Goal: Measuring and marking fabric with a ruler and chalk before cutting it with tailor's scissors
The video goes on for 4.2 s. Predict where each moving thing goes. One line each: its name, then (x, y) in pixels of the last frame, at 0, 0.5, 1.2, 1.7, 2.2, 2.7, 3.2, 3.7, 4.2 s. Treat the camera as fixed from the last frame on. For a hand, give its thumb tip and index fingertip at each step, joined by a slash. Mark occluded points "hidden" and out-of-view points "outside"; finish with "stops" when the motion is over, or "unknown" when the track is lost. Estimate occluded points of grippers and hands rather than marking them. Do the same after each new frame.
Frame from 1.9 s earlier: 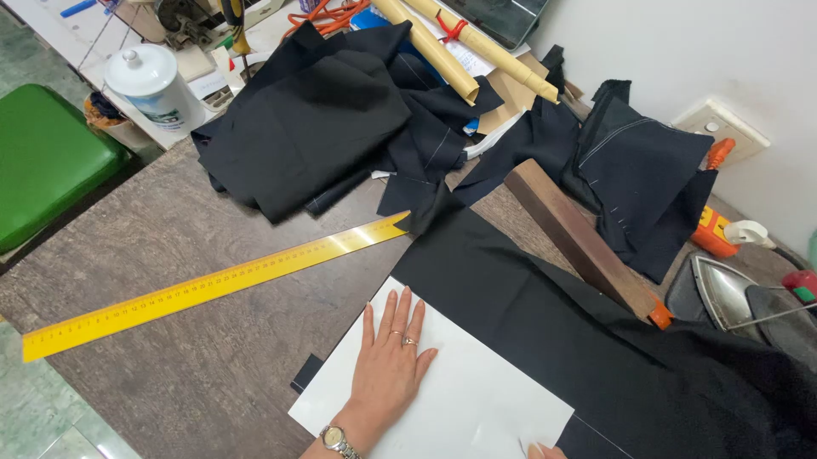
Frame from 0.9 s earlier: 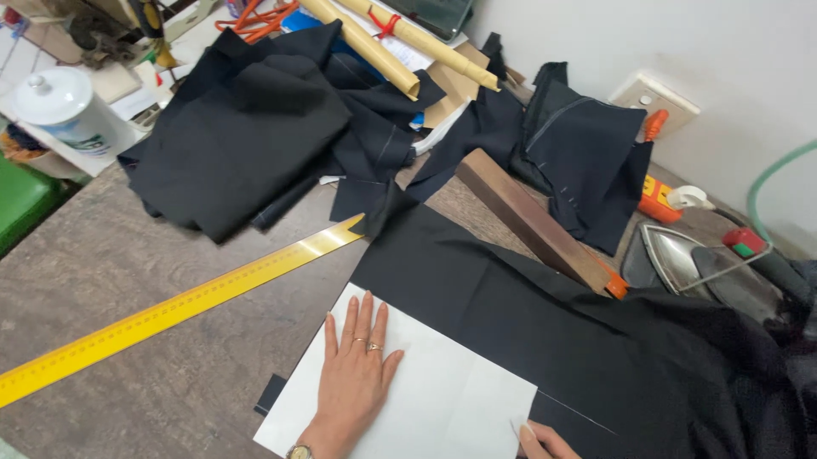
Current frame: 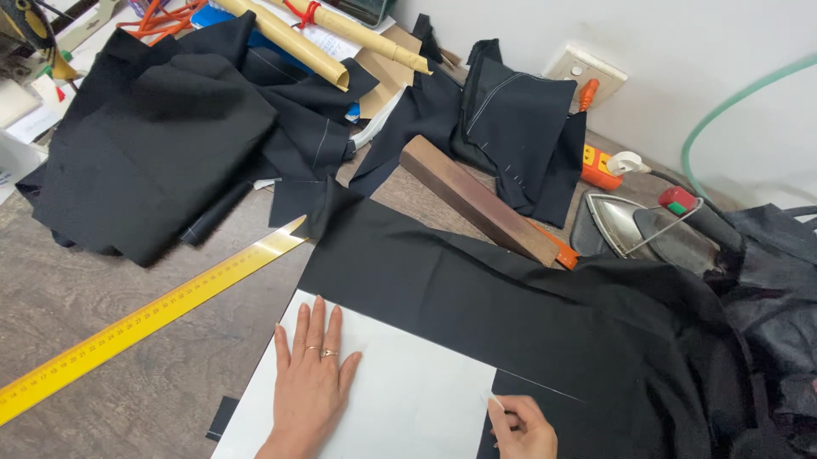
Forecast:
white tailor's chalk: (490, 399) (481, 396) (481, 395) (485, 399) (491, 399) (490, 399) (486, 396) (486, 399) (370, 340)
left hand: (358, 355)/(335, 310) (360, 356)/(336, 310) (306, 325)/(286, 308) (301, 307)/(289, 303) (297, 304)/(290, 306) (318, 327)/(313, 311) (329, 340)/(318, 309) (370, 364)/(334, 314) (381, 372)/(335, 316)
right hand: (490, 399)/(487, 403) (486, 399)/(480, 403) (486, 399)/(479, 401) (488, 398)/(481, 400) (489, 400)/(482, 403) (491, 397)/(482, 402) (490, 397)/(482, 402) (491, 396)/(485, 401) (374, 345)/(367, 346)

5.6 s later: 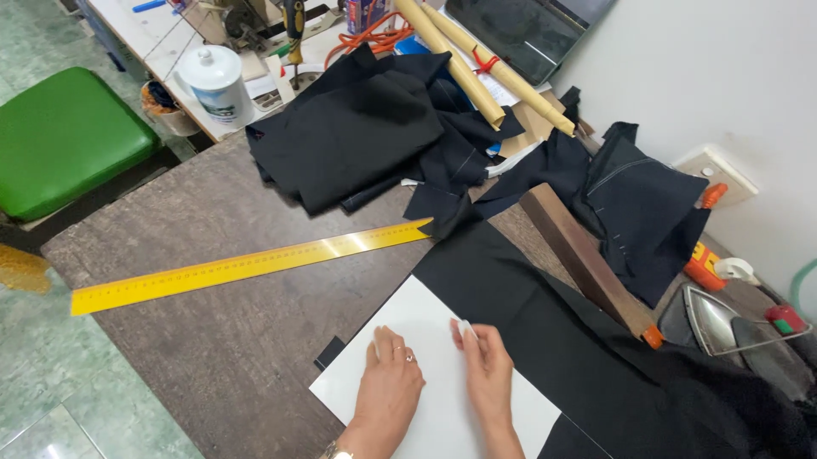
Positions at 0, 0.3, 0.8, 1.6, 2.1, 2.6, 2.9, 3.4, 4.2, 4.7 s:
white tailor's chalk: (465, 329) (540, 395) (567, 429) (551, 431) (548, 431) (550, 430) (549, 429) (547, 427) (512, 411) (551, 427)
left hand: (415, 376)/(401, 341) (409, 345)/(418, 320) (422, 374)/(431, 311) (442, 372)/(436, 306) (442, 370)/(436, 305) (441, 369)/(436, 305) (441, 371)/(436, 306) (437, 374)/(432, 304) stops
right hand: (467, 333)/(461, 336) (542, 397)/(536, 397) (569, 431)/(560, 434) (553, 433)/(546, 437) (552, 432)/(547, 434) (552, 432)/(547, 436) (551, 431)/(548, 432) (548, 431)/(542, 436) (515, 413)/(510, 414) (551, 428)/(544, 430)

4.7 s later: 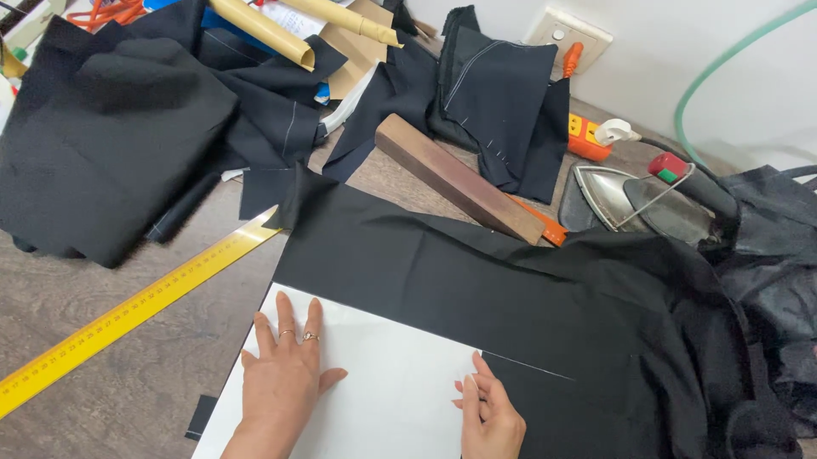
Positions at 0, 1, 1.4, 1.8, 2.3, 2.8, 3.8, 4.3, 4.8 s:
white tailor's chalk: (468, 379) (466, 377) (483, 368) (477, 365) (475, 357) (468, 364) (461, 376) (446, 381) (465, 375)
left hand: (343, 371)/(312, 305) (326, 377)/(320, 310) (330, 374)/(320, 311) (329, 376)/(320, 310) (329, 376)/(319, 310) (330, 376)/(319, 311) (332, 375)/(315, 308) (332, 375)/(303, 304) (331, 377)/(302, 324)
right hand: (468, 381)/(464, 384) (465, 379)/(460, 382) (485, 374)/(480, 375) (477, 371)/(474, 372) (476, 364)/(471, 373) (466, 369)/(464, 369) (461, 381)/(464, 384) (446, 384)/(446, 389) (464, 381)/(465, 387)

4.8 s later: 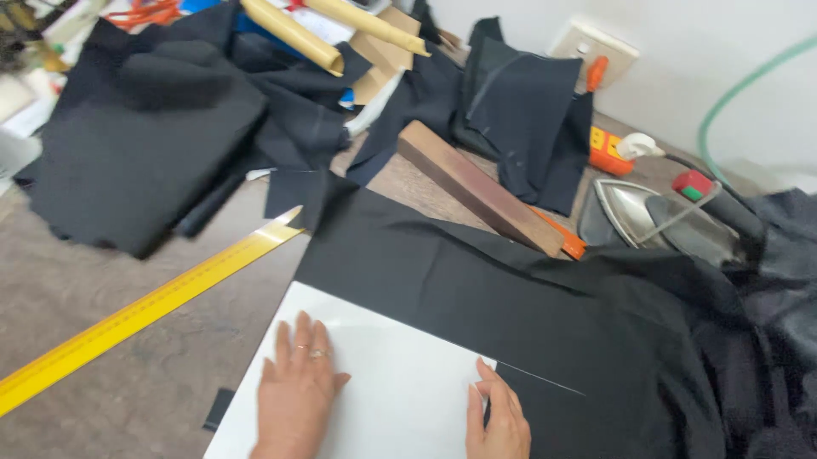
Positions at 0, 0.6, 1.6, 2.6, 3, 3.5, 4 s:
white paper sheet: (360, 388) (367, 387) (360, 392) (361, 401) (349, 410) (351, 405) (361, 387)
white tailor's chalk: (475, 384) (475, 377) (214, 416) hidden hidden (238, 325) (282, 312)
left hand: (341, 379)/(316, 324) (340, 399)/(311, 353) (320, 427)/(326, 395) (308, 428)/(309, 390) (304, 434)/(313, 382) (307, 412)/(302, 363) (323, 379)/(317, 336)
right hand: (474, 390)/(475, 396) (478, 381)/(483, 389) (215, 420)/(210, 417) (214, 429)/(218, 431) (239, 395)/(238, 396) (241, 324)/(248, 324) (285, 308)/(294, 310)

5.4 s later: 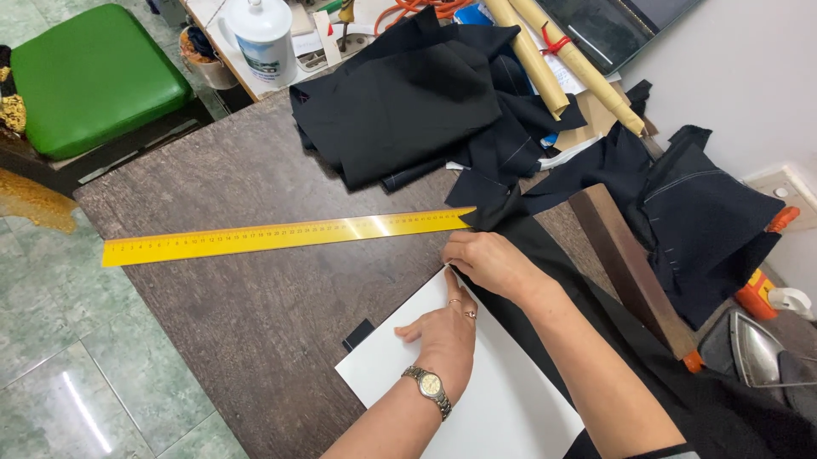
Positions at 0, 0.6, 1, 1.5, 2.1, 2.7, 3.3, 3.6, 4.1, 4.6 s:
white paper sheet: (470, 385) (469, 388) (469, 386) (470, 387) (625, 248) (690, 56) outside outside outside outside
white tailor's chalk: hidden hidden (468, 263) (504, 333) (704, 280) outside outside outside outside (546, 234)
left hand: (423, 344)/(461, 299) (421, 344)/(461, 295) (416, 341)/(460, 293) (427, 362)/(453, 301) (300, 267)/(284, 240) (310, 294)/(300, 282) (311, 299)/(305, 290) (311, 294)/(307, 288) (309, 288)/(305, 283) (266, 254)/(255, 226)
right hand: (454, 262)/(457, 267) (455, 263)/(458, 269) (475, 262)/(480, 266) (506, 332)/(514, 337) (710, 285)/(722, 289) outside outside outside outside (555, 236)/(556, 239)

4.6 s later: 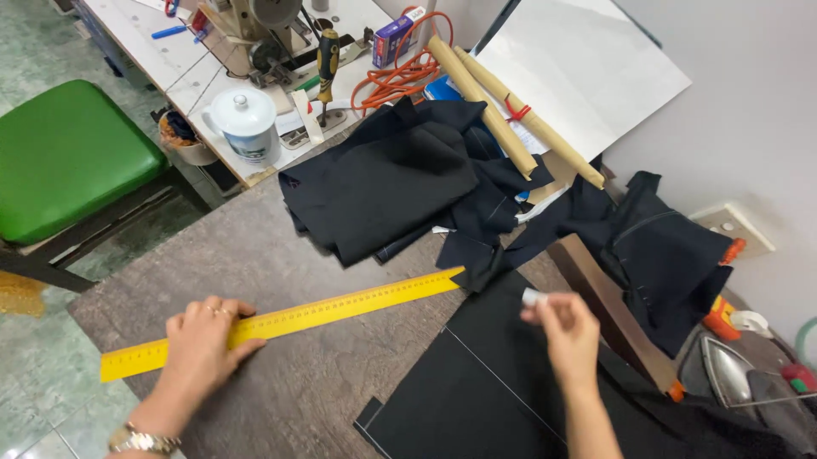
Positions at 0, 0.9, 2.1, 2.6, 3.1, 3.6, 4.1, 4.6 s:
white tailor's chalk: (532, 298) (474, 349) (463, 351) stops
long yellow ruler: (288, 320) outside outside stops
left hand: (265, 344)/(251, 315) outside outside outside outside outside outside (441, 432)/(436, 410)
right hand: (541, 301)/(542, 303) (479, 356)/(474, 347) (466, 356)/(461, 348) stops

